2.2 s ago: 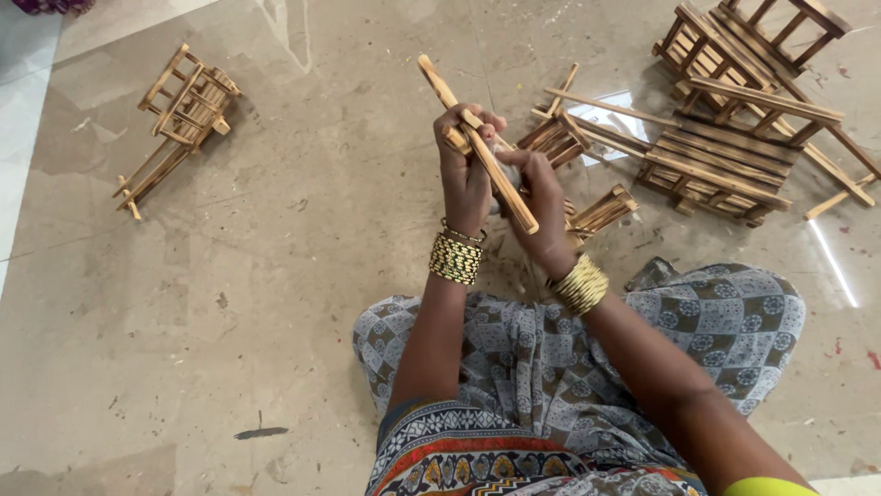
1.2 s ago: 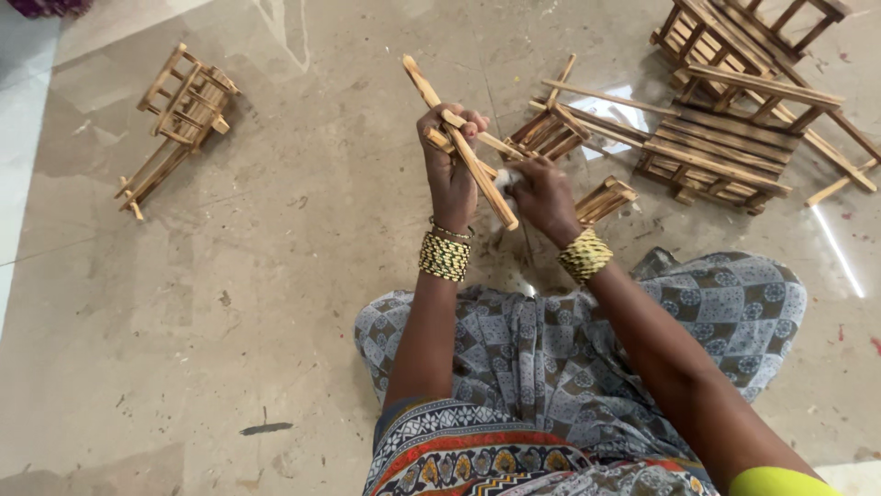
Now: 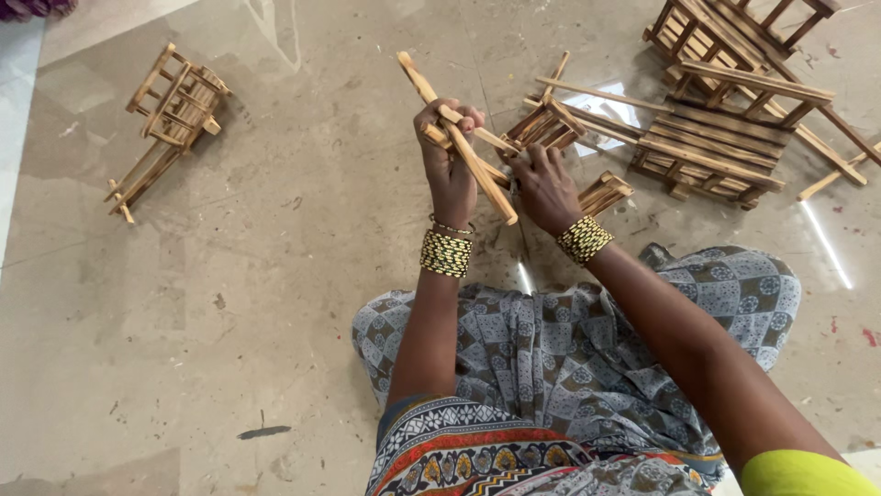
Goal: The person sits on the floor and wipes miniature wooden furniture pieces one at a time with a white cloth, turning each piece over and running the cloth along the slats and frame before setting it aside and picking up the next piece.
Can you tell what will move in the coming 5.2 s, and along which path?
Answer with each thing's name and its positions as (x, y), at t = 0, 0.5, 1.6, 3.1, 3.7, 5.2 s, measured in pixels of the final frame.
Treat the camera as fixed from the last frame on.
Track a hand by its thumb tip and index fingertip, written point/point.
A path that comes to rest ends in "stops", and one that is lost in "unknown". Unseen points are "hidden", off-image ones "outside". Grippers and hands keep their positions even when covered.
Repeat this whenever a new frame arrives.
miniature wooden bullock cart: (548, 168) (536, 171) (502, 175) (497, 155) (486, 197) (507, 187)
small white cloth: (515, 169) (528, 204) (540, 196) (477, 169) (559, 173) (542, 187)
left hand: (467, 124)/(453, 105) (492, 170)/(480, 154) (484, 122)/(480, 120) (454, 124)/(457, 115) (458, 165)/(417, 170) (520, 216)/(504, 199)
right hand: (518, 180)/(515, 162) (526, 216)/(518, 198) (543, 198)/(536, 188) (480, 174)/(477, 154) (572, 172)/(568, 157) (554, 187)/(541, 170)

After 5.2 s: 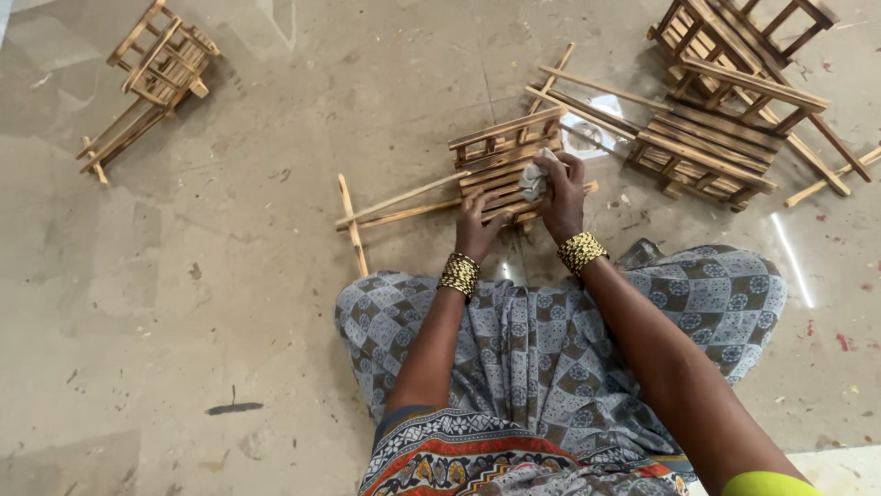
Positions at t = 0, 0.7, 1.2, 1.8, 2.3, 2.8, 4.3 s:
miniature wooden bullock cart: (502, 175) (513, 166) (515, 166) (511, 161) (507, 160) stops
small white cloth: (537, 178) (492, 202) (500, 204) (556, 193) (553, 184) (538, 194) (524, 210)
left hand: (513, 205)/(499, 187) (487, 211)/(485, 202) (489, 212)/(488, 200) (485, 211)/(489, 195) (488, 207)/(487, 192) (528, 188)/(525, 181) (523, 193)/(525, 183)
right hand: (549, 178)/(537, 160) (493, 219)/(485, 203) (511, 213)/(496, 202) (571, 199)/(556, 192) (560, 197)/(552, 180) (543, 197)/(545, 193) (520, 209)/(531, 204)

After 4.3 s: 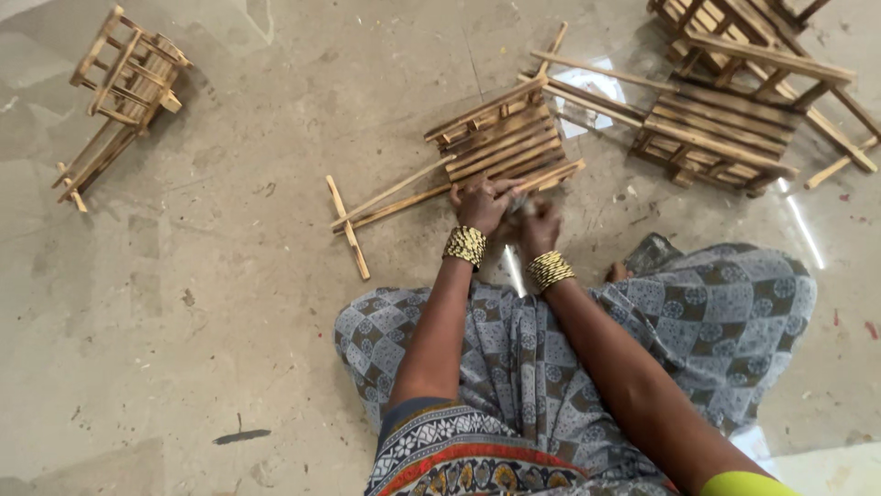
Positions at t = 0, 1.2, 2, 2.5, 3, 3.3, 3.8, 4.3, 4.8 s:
miniature wooden bullock cart: (501, 147) (506, 155) (521, 147) (737, 14) (796, 38) (747, 51) (711, 26) (705, 39) (691, 65)
miniature wooden bullock cart: (723, 121) (723, 121) (723, 121) (723, 121) (712, 137) (659, 156) (580, 166) (574, 167) (562, 172)
small white cloth: (524, 205) (553, 167) (646, 132) (720, 105) (779, 116) (738, 118) (710, 81) (690, 85) (669, 107)
left hand: (522, 188)/(523, 177) (530, 197)/(524, 179) (520, 200)/(526, 178) (648, 99)/(711, 69) (671, 174)/(666, 147) (628, 190)/(625, 162) (542, 203)/(542, 190) (538, 203)/(541, 184) (534, 214)/(532, 203)
right hand: (520, 204)/(531, 198) (550, 160)/(545, 140) (559, 183)/(530, 172) (722, 110)/(718, 98) (796, 120)/(785, 106) (749, 118)/(741, 102) (720, 82)/(718, 68) (699, 79)/(702, 69) (679, 107)/(680, 93)

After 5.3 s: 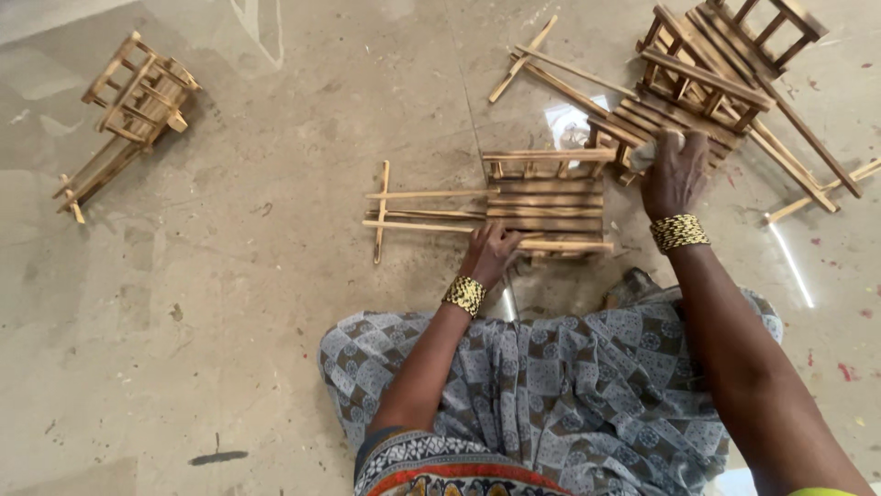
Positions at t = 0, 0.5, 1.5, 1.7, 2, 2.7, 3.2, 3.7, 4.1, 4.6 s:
miniature wooden bullock cart: (545, 205) (545, 205) (523, 194) stops
small white cloth: (647, 154) (532, 253) (555, 214) (507, 235) hidden hidden hidden (601, 226) (553, 236) (558, 235)
left hand: (522, 251)/(521, 231) (418, 204)/(431, 211) (491, 235)/(491, 218) (491, 233)/(492, 221) (492, 231)/(492, 218) (490, 229)/(484, 219) (489, 226)/(489, 206) (490, 230)/(484, 216) (527, 219)/(535, 207) (524, 226)/(531, 213)
right hand: (651, 158)/(655, 135) (532, 255)/(520, 239) (553, 223)/(554, 195) (510, 245)/(504, 224) (543, 243)/(528, 230) (521, 234)/(511, 226) (526, 230)/(513, 215) (601, 219)/(600, 203) (562, 212)/(560, 208) (545, 228)/(556, 217)

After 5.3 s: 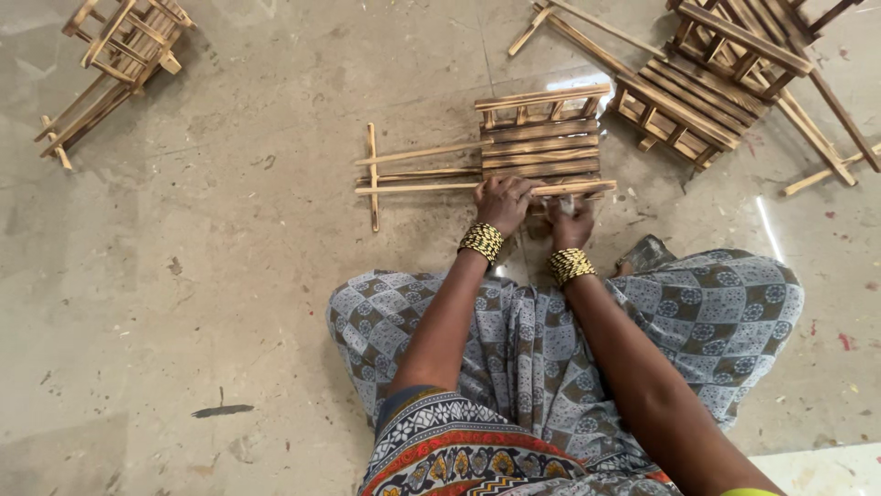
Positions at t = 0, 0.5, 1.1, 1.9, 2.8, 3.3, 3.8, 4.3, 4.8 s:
small white cloth: (569, 205) (530, 210) (516, 206) (551, 205) (531, 193) (598, 181) (558, 150) (558, 137) (559, 124)
left hand: (538, 189)/(546, 175) (530, 167)/(546, 176) (530, 157)/(553, 174) (539, 185)/(543, 174) (527, 163)/(523, 150) (527, 165)/(526, 141) (531, 182)/(516, 166) (538, 202)/(516, 190) (541, 202)/(520, 189)
right hand: (553, 192)/(566, 194) (528, 203)/(528, 197) (500, 189)/(498, 194) (552, 193)/(558, 183) (539, 193)/(530, 183) (607, 183)/(604, 171) (563, 149)/(562, 131) (492, 169)/(494, 160) (553, 116)/(563, 125)

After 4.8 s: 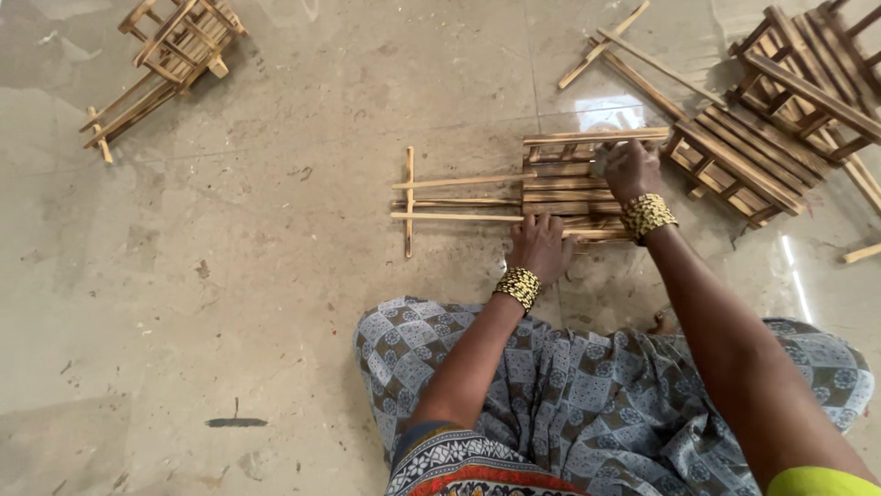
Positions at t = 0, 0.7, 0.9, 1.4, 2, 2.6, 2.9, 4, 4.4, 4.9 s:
miniature wooden bullock cart: (581, 189) (584, 189) (589, 187) (581, 188) (587, 195) (587, 198) (587, 197) (590, 195) (588, 192) (600, 205)
small white cloth: (602, 160) (629, 173) (628, 130) (543, 154) (613, 151) (616, 164) (580, 167) (640, 142) (630, 141) (615, 139)
left hand: (577, 238)/(555, 222) (579, 211)/(557, 180) (557, 160)/(540, 116) (525, 172)/(510, 130) (532, 178)/(535, 133) (541, 184)/(541, 135) (542, 176)/(539, 132) (545, 179)/(552, 133) (554, 166)/(549, 129) (429, 192)/(422, 191)
right hand: (597, 151)/(606, 161) (627, 171)/(633, 161) (635, 129)/(643, 112) (548, 141)/(548, 127) (622, 147)/(618, 134) (603, 152)/(615, 159) (570, 160)/(583, 165) (643, 157)/(659, 135) (559, 164)/(559, 139) (600, 164)/(606, 145)

